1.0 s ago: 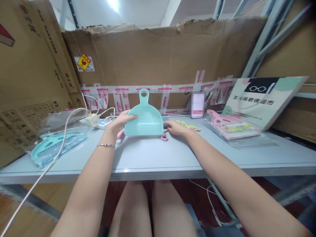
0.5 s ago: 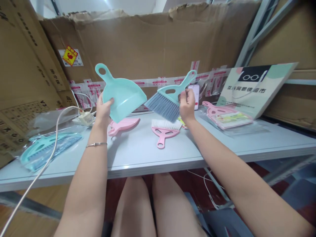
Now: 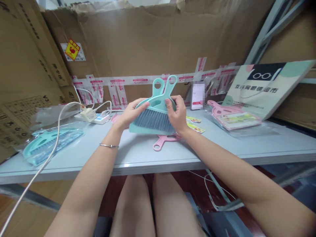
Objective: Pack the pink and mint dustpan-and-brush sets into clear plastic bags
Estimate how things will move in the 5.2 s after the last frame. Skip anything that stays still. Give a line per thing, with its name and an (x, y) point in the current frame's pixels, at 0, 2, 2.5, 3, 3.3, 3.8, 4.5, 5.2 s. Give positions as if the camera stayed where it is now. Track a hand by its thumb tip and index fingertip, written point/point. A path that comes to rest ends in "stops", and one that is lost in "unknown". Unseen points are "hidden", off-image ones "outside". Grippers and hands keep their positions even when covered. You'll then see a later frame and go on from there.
mint dustpan: (151, 111) (143, 117) (142, 115) (145, 113) (147, 113) (144, 108) (147, 113) (155, 103)
mint brush with gray bristles: (157, 109) (143, 119) (142, 117) (144, 113) (145, 111) (144, 109) (147, 113) (156, 105)
yellow-green label card: (193, 120) (184, 115) (177, 91) (140, 115) (144, 111) (139, 105) (147, 110) (158, 101)
clear plastic bag: (53, 116) (53, 116) (53, 116) (53, 116) (53, 116) (53, 116) (39, 120) (115, 99)
left hand: (148, 103)/(151, 101) (140, 102)/(131, 111) (135, 100)/(129, 109) unknown
right hand: (167, 100)/(167, 103) (181, 120)/(189, 118) (180, 91)/(178, 94) (142, 112)/(148, 112) (142, 112)/(148, 112) (152, 106)/(153, 108) (148, 112)/(149, 109) (157, 104)/(159, 102)

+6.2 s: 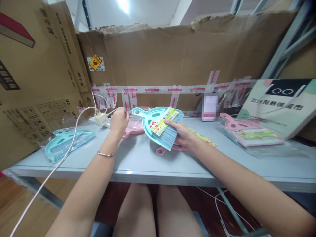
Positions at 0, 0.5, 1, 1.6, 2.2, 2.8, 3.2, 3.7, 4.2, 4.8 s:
mint dustpan: (159, 123) (161, 123) (154, 131) (149, 137) (165, 115) (168, 114) (166, 116) (160, 115) (156, 119) (155, 119)
mint brush with gray bristles: (160, 124) (162, 124) (156, 133) (152, 138) (166, 116) (169, 115) (166, 117) (161, 116) (157, 120) (155, 120)
yellow-green label card: (164, 121) (165, 120) (158, 127) (152, 136) (168, 118) (170, 118) (167, 120) (161, 119) (157, 119) (156, 116)
clear plastic bag: (138, 118) (148, 109) (141, 113) (132, 117) (154, 105) (147, 106) (156, 107) (153, 106) (155, 113) (153, 115)
left hand: (126, 113)/(128, 115) (143, 116)/(143, 118) (150, 118)/(148, 121) (147, 117)/(146, 121) (135, 106)/(137, 120) (146, 113)/(146, 117) (158, 123)/(150, 118) (151, 122)/(145, 113) (149, 122)/(147, 122) (145, 119)/(146, 120)
right hand: (164, 121)/(163, 118) (163, 121)/(163, 119) (155, 130)/(154, 129) (153, 135)/(150, 133) (166, 119)/(168, 114) (168, 118)/(171, 115) (165, 120)/(167, 116) (170, 115)/(171, 116) (169, 119)/(171, 118) (167, 118)/(166, 117)

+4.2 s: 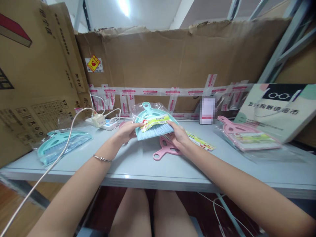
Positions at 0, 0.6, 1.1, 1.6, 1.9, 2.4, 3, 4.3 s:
mint dustpan: (154, 121) (152, 121) (156, 118) (157, 114) (157, 123) (158, 115) (152, 111) (154, 118)
mint brush with gray bristles: (154, 122) (152, 123) (156, 119) (157, 115) (156, 122) (158, 115) (152, 111) (154, 118)
yellow-green label card: (155, 122) (153, 119) (156, 117) (157, 114) (157, 114) (157, 114) (152, 111) (153, 124)
clear plastic bag: (152, 116) (151, 117) (155, 117) (157, 116) (156, 125) (158, 117) (152, 113) (154, 120)
left hand: (146, 125)/(144, 124) (142, 121)/(144, 122) (147, 128)/(148, 119) (143, 119)/(141, 124) (143, 117)/(140, 125) (146, 132)/(143, 112) (141, 116)/(135, 120) (139, 132)/(138, 121)
right hand: (167, 121)/(168, 120) (164, 120)/(164, 120) (165, 121)/(168, 118) (162, 121)/(164, 122) (163, 125)/(163, 125) (167, 124)/(169, 122) (167, 117)/(168, 110) (163, 128)/(168, 120)

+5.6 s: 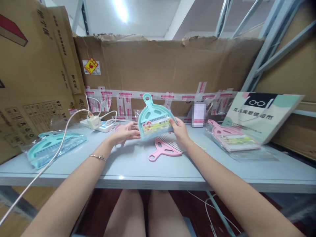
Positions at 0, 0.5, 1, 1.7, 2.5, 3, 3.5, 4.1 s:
mint dustpan: (155, 120) (227, 114) (231, 136) stops
mint brush with gray bristles: (155, 120) (227, 113) (231, 135) stops
yellow-green label card: (157, 126) (234, 119) (243, 141) stops
clear plastic bag: (156, 122) (230, 118) (237, 139) stops
pink dustpan: (122, 130) (122, 130) (122, 130) (122, 130) (130, 132) (124, 122) (145, 138) (156, 130)
left hand: (140, 133)/(141, 124) (143, 130)/(141, 127) (143, 129)/(142, 128) (143, 127)/(146, 132) (132, 139)/(125, 133) (112, 125)/(116, 123) (127, 118)/(130, 121) (138, 118)/(141, 119)
right hand: (169, 118)/(169, 120) (254, 117)/(257, 122) (251, 126)/(261, 137) (273, 133)/(276, 134) (234, 107)/(228, 106) (179, 118)/(175, 116) (184, 112)/(176, 113) (164, 128)/(166, 125)

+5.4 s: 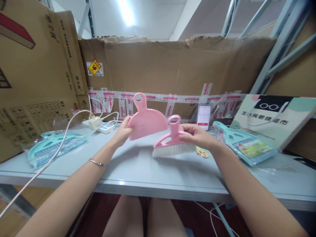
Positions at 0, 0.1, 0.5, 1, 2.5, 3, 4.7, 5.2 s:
pink dustpan: (147, 122) (148, 127) (154, 137) (155, 136) (151, 142) (155, 144) (151, 137) (150, 125)
pink brush with white bristles: (173, 141) (172, 147) (158, 135) (156, 136) (151, 140) (155, 142) (151, 136) (150, 125)
yellow-green label card: (202, 152) (202, 152) (202, 152) (202, 152) hidden hidden hidden (160, 125)
left hand: (138, 128)/(137, 121) (141, 131)/(142, 120) (147, 130)/(152, 126) (150, 136)/(149, 129) (153, 130)/(149, 133) (156, 133)/(152, 136) (150, 126)/(145, 132) (145, 117)/(147, 121)
right hand: (174, 136)/(183, 139) (171, 132)/(181, 137) (164, 127)/(172, 136) (160, 126)/(166, 126) (151, 123)/(157, 131) (153, 122)/(155, 127) unknown

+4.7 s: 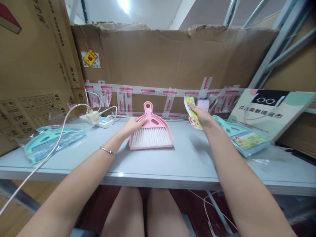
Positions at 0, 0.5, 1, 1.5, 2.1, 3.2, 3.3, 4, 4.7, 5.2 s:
pink dustpan: (151, 131) (150, 118) (151, 118) (153, 117) (151, 115) (154, 118) (154, 118) (153, 119) (169, 109) (175, 108)
pink brush with white bristles: (151, 130) (150, 118) (151, 117) (152, 116) (151, 115) (154, 118) (155, 118) (154, 119) (170, 109) (175, 108)
yellow-green label card: hidden (160, 118) (159, 120) (157, 121) (154, 117) (159, 119) (160, 118) (159, 119) (175, 109) (180, 108)
clear plastic bag: (58, 120) (58, 120) (58, 120) (58, 120) (58, 120) (58, 120) (58, 120) (54, 117) (148, 118) (166, 142)
left hand: (150, 120)/(145, 126) (145, 111)/(147, 115) (154, 121)/(151, 115) (154, 123)/(151, 115) (151, 119)/(148, 112) (149, 120)/(149, 116) (137, 108)/(136, 109) (67, 120)/(48, 120) (134, 125)/(134, 122) (144, 134)/(155, 131)

